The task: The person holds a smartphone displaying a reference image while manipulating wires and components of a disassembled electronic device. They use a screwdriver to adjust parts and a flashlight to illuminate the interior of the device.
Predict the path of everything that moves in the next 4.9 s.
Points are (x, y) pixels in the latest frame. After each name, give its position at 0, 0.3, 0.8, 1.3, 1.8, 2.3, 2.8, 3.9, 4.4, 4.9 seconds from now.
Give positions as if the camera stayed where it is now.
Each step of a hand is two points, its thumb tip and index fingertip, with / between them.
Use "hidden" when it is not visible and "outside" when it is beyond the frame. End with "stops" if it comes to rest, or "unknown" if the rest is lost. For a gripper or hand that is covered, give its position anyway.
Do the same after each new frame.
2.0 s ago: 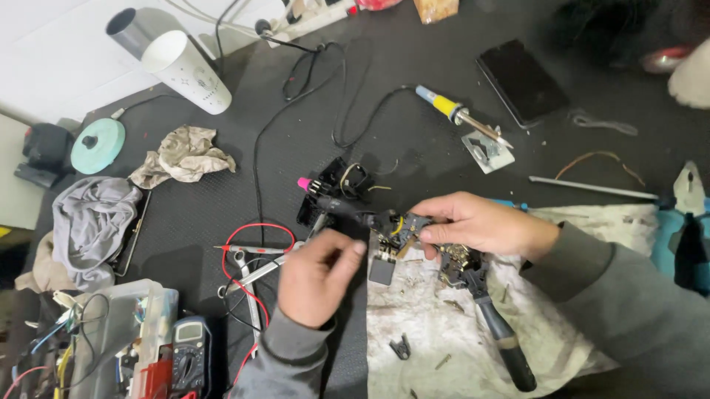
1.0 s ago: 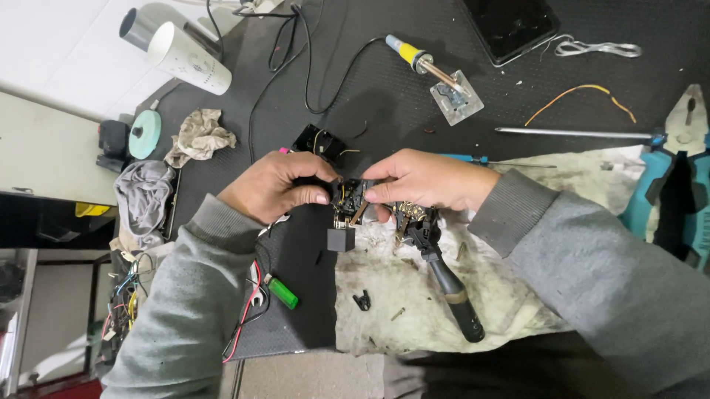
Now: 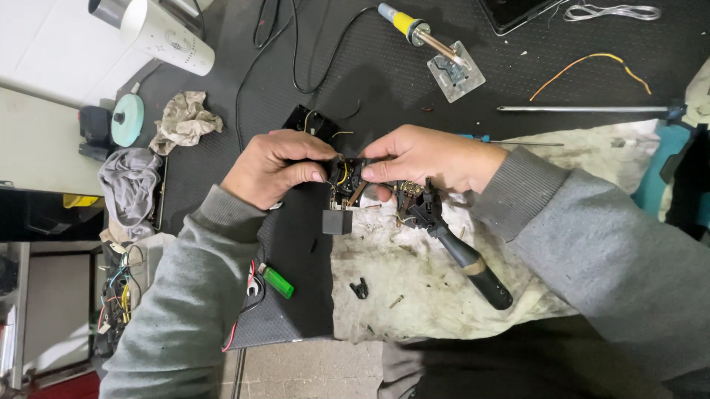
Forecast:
black steering column switch assembly with stalks: (377, 182) (376, 178) (380, 184) (386, 189) (394, 192) (394, 190) (390, 190) (385, 184) (377, 183) (378, 180)
left hand: (322, 176)/(330, 157) (324, 176)/(330, 156) (332, 179)/(332, 159) (337, 188)/(341, 170) (351, 196)/(345, 177) (353, 202)/(342, 180) (353, 200)/(347, 164) (358, 211)/(340, 177) (350, 219)/(340, 178) (349, 206)/(343, 187)
right hand: (365, 178)/(359, 186) (365, 173)/(354, 181) (369, 179)/(355, 186) (371, 184)/(361, 192) (374, 181)/(369, 197) (375, 179)/(368, 193) (372, 181)/(380, 198) (378, 218)/(371, 174) (365, 212)/(358, 178) (360, 205)/(365, 173)

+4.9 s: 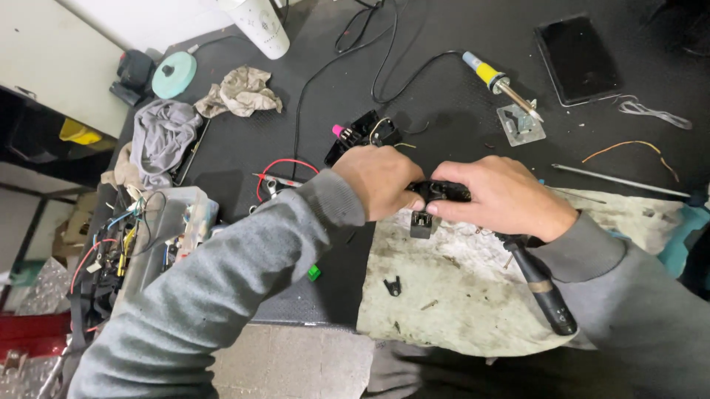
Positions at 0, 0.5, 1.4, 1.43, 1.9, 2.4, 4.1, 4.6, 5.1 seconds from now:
black steering column switch assembly with stalks: (447, 195) (447, 210) (447, 227) (447, 227) (452, 216) stops
left hand: (419, 209)/(413, 191) (411, 213)/(409, 193) (402, 239)/(401, 206) (400, 237)/(399, 204) (288, 253)/(271, 210) (366, 307)/(378, 288) unknown
right hand: (431, 211)/(438, 185) (433, 210)/(436, 212) (416, 218)/(415, 198) (419, 215)/(417, 195) (560, 211)/(553, 156) (674, 298)/(668, 284) outside outside outside/(706, 312)

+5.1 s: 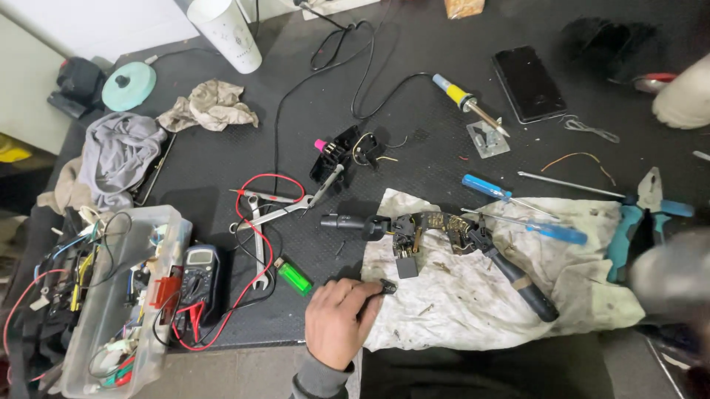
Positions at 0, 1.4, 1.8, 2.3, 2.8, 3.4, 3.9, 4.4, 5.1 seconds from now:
mate cup with metal straw: (679, 277) (553, 365) (557, 362) (565, 360) (572, 359) (559, 373) (553, 371) (557, 361) (561, 362)
right hand: (690, 312)/(652, 290) (541, 357)/(529, 323) (556, 360)/(535, 322) (559, 349)/(548, 314) (553, 345)/(550, 306) (544, 354)/(522, 328) (539, 356)/(517, 327) (549, 352)/(521, 321) (543, 348)/(525, 314)

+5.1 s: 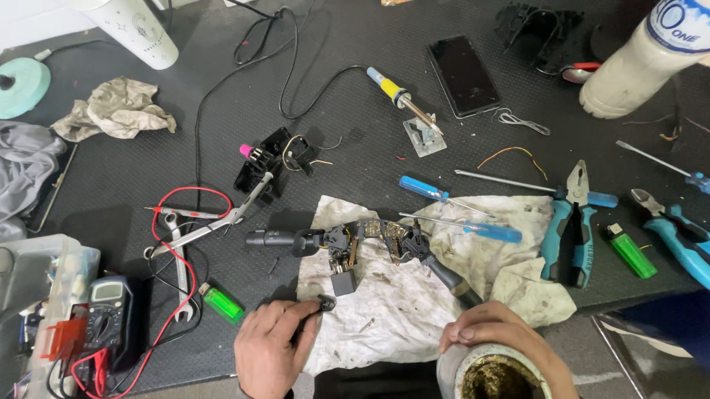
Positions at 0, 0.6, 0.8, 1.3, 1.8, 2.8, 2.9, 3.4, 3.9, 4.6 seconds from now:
mate cup with metal straw: (496, 375) (518, 363) (502, 370) (477, 383) (478, 380) (497, 372) (523, 371) (598, 293) (616, 307) outside
right hand: (478, 361)/(460, 326) (505, 350)/(491, 311) (484, 325)/(472, 320) (461, 369)/(441, 348) (469, 378)/(443, 343) (488, 361)/(469, 332) (513, 354)/(488, 330) (553, 325)/(604, 249) (589, 344)/(623, 255) outside

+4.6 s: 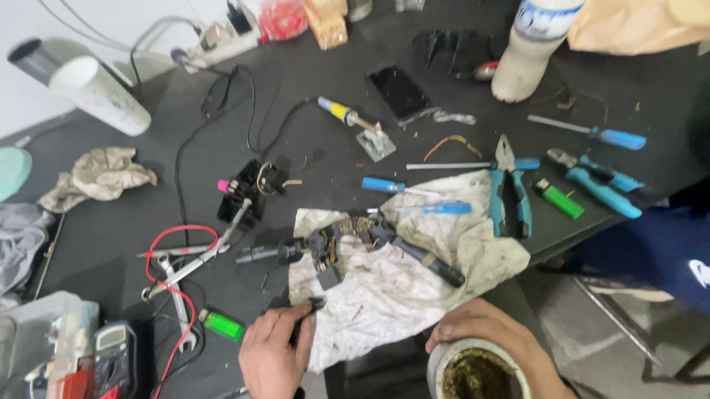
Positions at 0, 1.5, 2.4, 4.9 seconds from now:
mate cup with metal straw: (478, 374) (463, 374) (462, 356) hidden
right hand: (465, 368)/(443, 335) (444, 365)/(426, 345) (464, 372)/(430, 324) outside

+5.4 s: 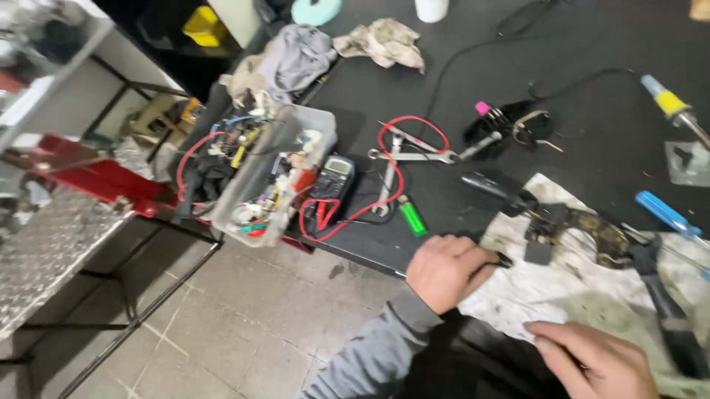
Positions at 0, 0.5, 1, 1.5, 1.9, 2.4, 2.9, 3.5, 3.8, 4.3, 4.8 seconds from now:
multimeter test probe with red lead: (410, 139) (410, 139) (410, 139) (410, 139) (410, 139) (410, 139) (410, 139) (398, 102) (392, 81) (319, 118) (432, 262)
left hand: (492, 272)/(493, 262) (486, 281)/(483, 262) (325, 234)/(321, 218) (332, 238)/(325, 216) (299, 210)/(313, 174) (304, 221)/(330, 168) (336, 171)/(350, 144) (427, 144)/(429, 135) (392, 103)/(388, 83) (327, 118)/(328, 107) (415, 269)/(410, 255)
right hand: (545, 349)/(539, 331) (554, 314)/(552, 304) (552, 311)/(552, 303) (548, 313)/(550, 303) (547, 311)/(548, 301) (543, 316)/(539, 303) (546, 318)/(548, 306) (547, 335)/(547, 325) stops

